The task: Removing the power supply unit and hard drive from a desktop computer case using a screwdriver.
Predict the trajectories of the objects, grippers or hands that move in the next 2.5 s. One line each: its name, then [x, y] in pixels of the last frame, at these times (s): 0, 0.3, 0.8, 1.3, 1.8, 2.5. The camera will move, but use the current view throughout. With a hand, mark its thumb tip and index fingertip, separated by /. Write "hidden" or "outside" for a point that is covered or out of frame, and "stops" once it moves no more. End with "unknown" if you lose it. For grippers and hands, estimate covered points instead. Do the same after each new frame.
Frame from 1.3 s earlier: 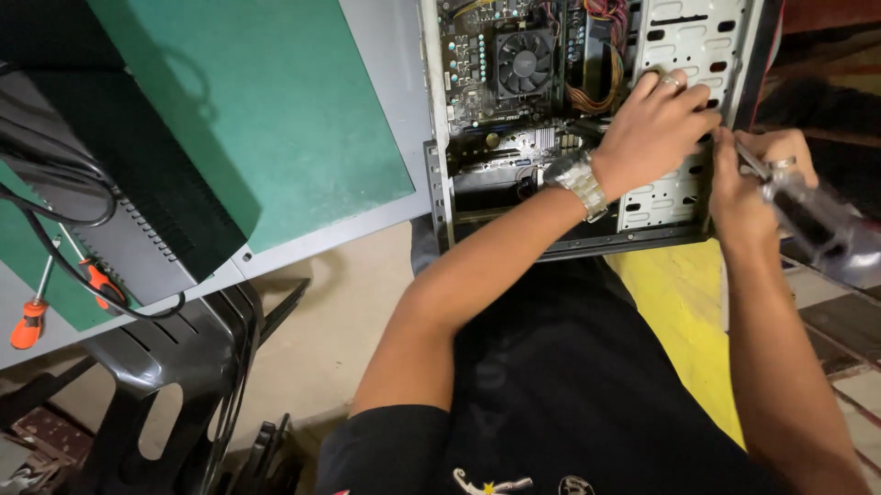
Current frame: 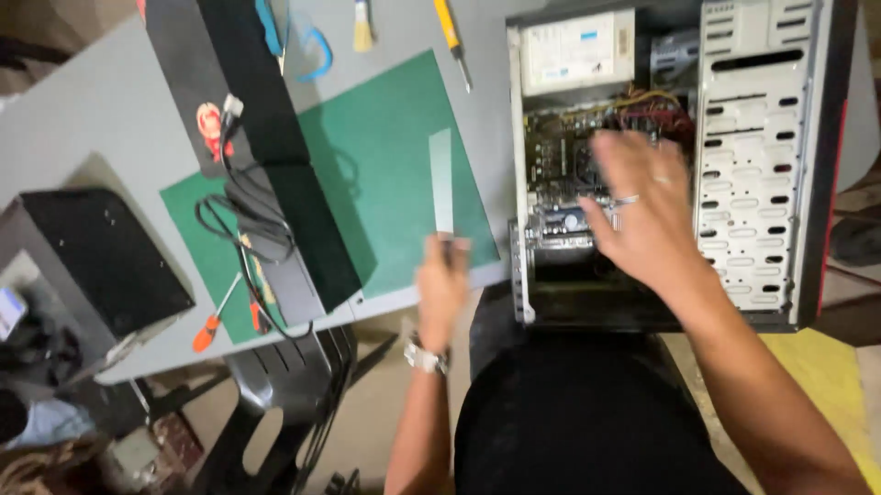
clear-handled screwdriver: [445, 220] [415, 179] [423, 179] stops
black internal computer cable: [633, 215] [633, 215] [633, 215] [602, 244] [657, 246] [645, 241]
left hand: [470, 247]/[460, 241] [426, 211]/[406, 188] [533, 230]/[528, 209] [535, 223]/[536, 207] [634, 264]/[638, 244] [620, 244]/[618, 250]
right hand: [599, 190]/[602, 139] [733, 217]/[843, 175] [633, 268]/[646, 259] [594, 282]/[601, 291] [651, 280]/[653, 271] [620, 309]/[634, 304]

